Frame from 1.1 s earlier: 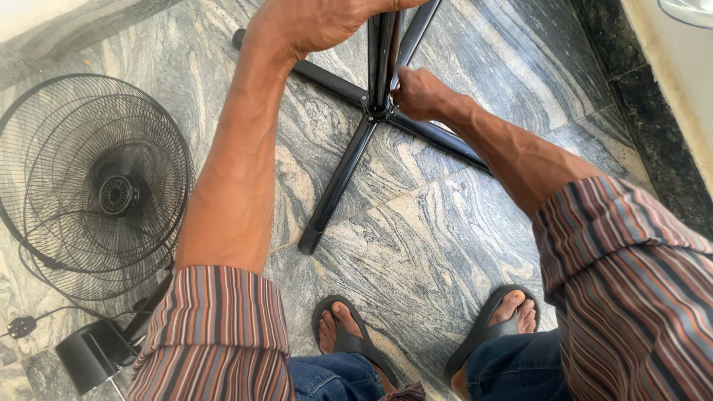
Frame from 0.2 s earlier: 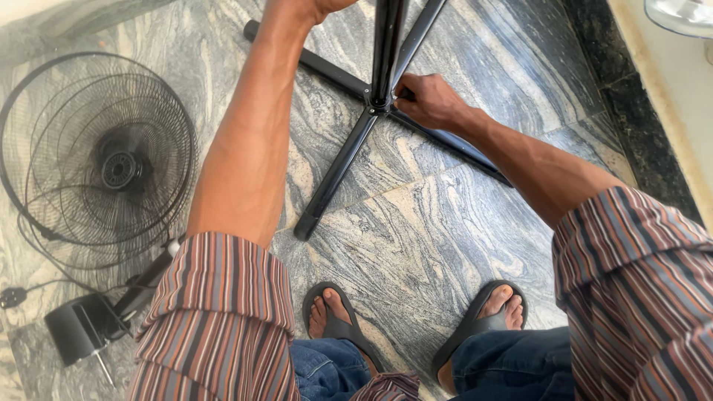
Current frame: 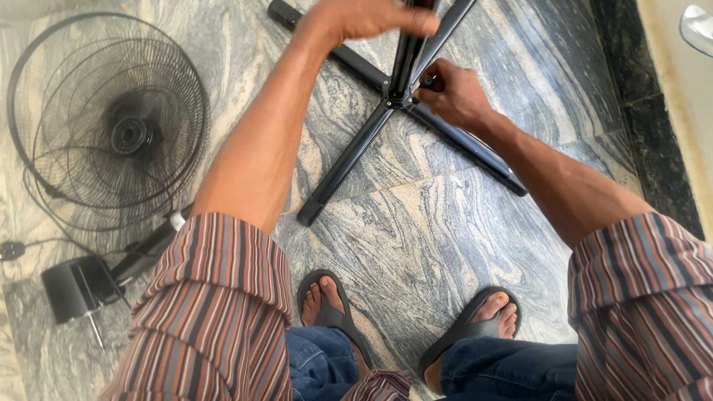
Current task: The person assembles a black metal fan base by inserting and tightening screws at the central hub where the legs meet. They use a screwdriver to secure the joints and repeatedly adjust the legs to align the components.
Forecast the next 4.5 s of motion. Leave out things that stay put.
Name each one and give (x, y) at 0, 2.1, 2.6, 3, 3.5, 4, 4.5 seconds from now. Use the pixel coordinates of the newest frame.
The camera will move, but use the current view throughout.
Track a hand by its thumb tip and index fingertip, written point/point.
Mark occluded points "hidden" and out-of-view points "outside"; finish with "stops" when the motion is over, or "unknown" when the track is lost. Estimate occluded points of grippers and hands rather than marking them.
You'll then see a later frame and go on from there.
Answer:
black-handled screwdriver: (430, 84) (365, 73) (400, 89) (447, 87) (425, 95) (422, 96) (413, 97)
left hand: (411, 45)/(406, 14) (375, 87)/(365, 80) (410, 87)/(391, 84) (387, 129)/(382, 108) (380, 172)/(359, 149) (378, 178)/(358, 163) (368, 187)/(350, 177)

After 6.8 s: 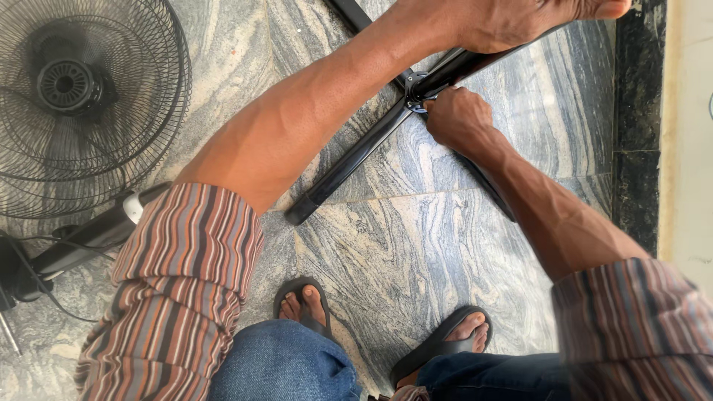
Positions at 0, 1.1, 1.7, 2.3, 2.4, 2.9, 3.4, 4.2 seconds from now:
black-handled screwdriver: (426, 105) hidden (419, 89) (428, 89) (422, 82) (411, 76) (411, 67) (410, 79)
right hand: (426, 103)/(447, 115) (435, 100)/(434, 93) (440, 101)/(426, 97) (438, 92)/(444, 78) (451, 77)/(467, 63) (457, 15)/(470, 12) (465, 11)/(476, 14) (467, 14)/(478, 7)

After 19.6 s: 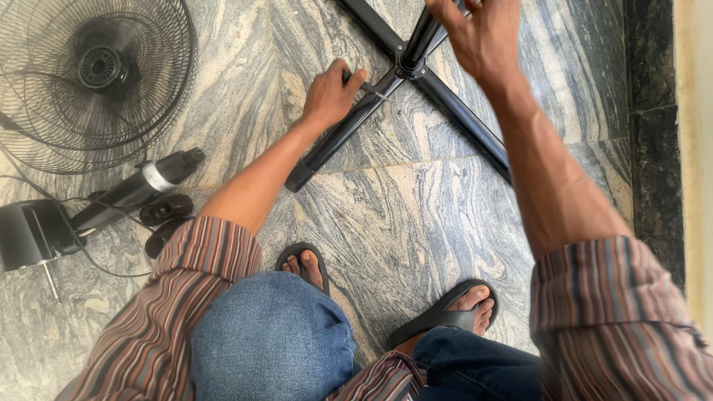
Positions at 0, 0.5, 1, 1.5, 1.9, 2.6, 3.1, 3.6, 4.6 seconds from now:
black-handled screwdriver: (361, 84) (348, 125) (344, 125) (345, 123) (346, 125) (422, 154) (440, 169) (407, 149) (467, 89)
small metal screw: hidden (403, 123) (408, 122) (414, 92) (425, 94) hidden hidden hidden hidden
left hand: (362, 72)/(349, 87) (341, 113)/(338, 128) (332, 116)/(333, 129) (333, 115)/(335, 127) (335, 118)/(336, 130) (399, 143)/(395, 150) (420, 156)/(413, 166) (403, 142)/(393, 140) (363, 161)/(349, 132)

